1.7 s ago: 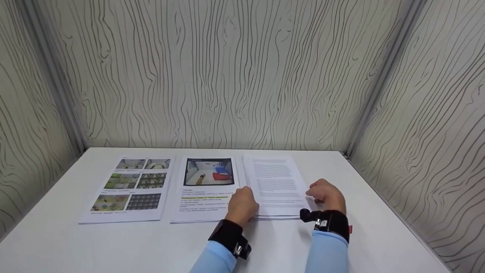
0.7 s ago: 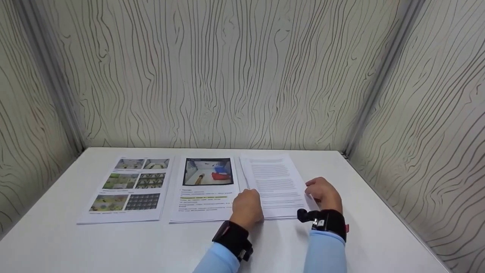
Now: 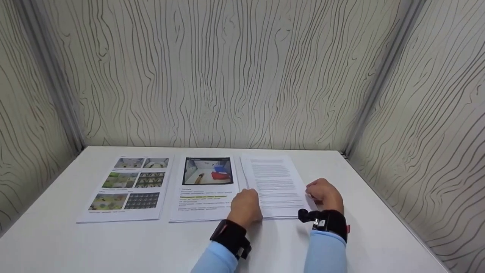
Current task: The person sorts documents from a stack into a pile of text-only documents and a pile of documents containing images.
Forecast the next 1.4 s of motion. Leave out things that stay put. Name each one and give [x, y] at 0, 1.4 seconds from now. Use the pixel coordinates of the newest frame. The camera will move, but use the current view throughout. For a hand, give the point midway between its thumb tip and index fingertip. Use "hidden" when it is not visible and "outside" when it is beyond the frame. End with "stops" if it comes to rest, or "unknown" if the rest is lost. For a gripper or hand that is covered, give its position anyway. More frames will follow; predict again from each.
left hand: [261, 215] [274, 181]
right hand: [315, 196] [291, 163]

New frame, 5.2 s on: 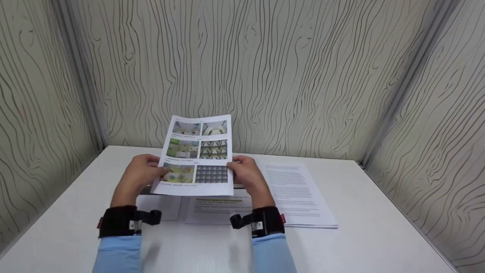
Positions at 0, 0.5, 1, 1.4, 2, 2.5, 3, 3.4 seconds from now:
sheet with six photos: [197, 153] [225, 170] [222, 187] stops
left hand: [170, 172] [200, 183] [197, 197] [197, 204] [198, 201] [199, 203] [199, 200] [179, 173]
right hand: [234, 169] [259, 185] [258, 197] [259, 200] [257, 195] [255, 194] [257, 191] [252, 169]

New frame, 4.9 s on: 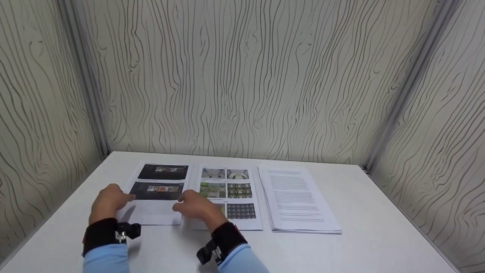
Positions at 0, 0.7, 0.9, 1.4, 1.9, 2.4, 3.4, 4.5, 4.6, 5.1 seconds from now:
sheet with two dark screenshots: [155, 190] [154, 190] [157, 183] [187, 158] [214, 156] [227, 175] [227, 195] stops
left hand: [133, 203] [129, 195] [129, 191] [157, 172] [188, 168] [201, 190] [199, 210] [201, 207] [202, 207] [202, 203]
right hand: [182, 210] [188, 204] [193, 200] [225, 183] [249, 174] [262, 191] [264, 207] [259, 201] [260, 201] [262, 190]

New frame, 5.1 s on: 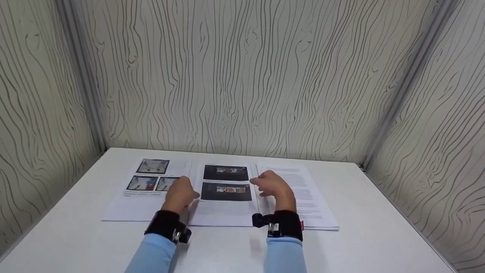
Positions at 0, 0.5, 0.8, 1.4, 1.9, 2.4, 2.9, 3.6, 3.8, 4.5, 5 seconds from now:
sheet with three photos: [152, 186] [152, 186] [152, 186] [152, 186] [155, 184] [156, 185] [151, 185] [166, 161] [174, 158] [218, 153] [221, 180]
left hand: [200, 200] [177, 182] [136, 183] [124, 204] [124, 203] [125, 198] [124, 190] [136, 175] [143, 173] [192, 169] [197, 191]
right hand: [261, 187] [245, 176] [218, 177] [190, 202] [186, 204] [185, 205] [184, 202] [202, 178] [210, 173] [256, 167] [257, 189]

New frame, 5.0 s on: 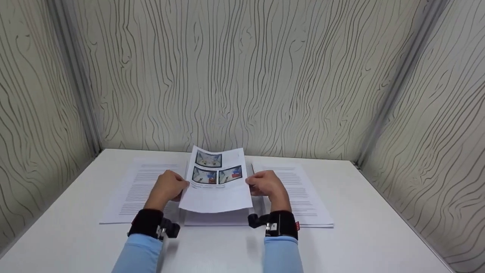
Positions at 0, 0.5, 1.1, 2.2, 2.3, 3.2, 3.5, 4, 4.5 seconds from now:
sheet with three photos: [217, 180] [219, 189] stops
text-only printed sheet: [143, 187] [143, 187] [143, 187] [143, 187] [143, 187] [143, 187] [156, 183] stops
left hand: [193, 191] [193, 206] [192, 208] [194, 203] [192, 197] [128, 201] [127, 200] [119, 197] [131, 190]
right hand: [253, 187] [254, 198] [260, 201] [256, 192] [256, 183] [181, 201] [177, 202] stops

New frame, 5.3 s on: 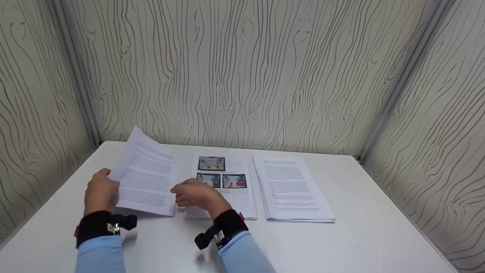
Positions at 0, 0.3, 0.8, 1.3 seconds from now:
text-only printed sheet: [146, 174] [148, 164] [174, 143] [212, 137]
left hand: [118, 184] [118, 177] [151, 162] [189, 152]
right hand: [179, 196] [183, 189] [202, 163] [239, 161]

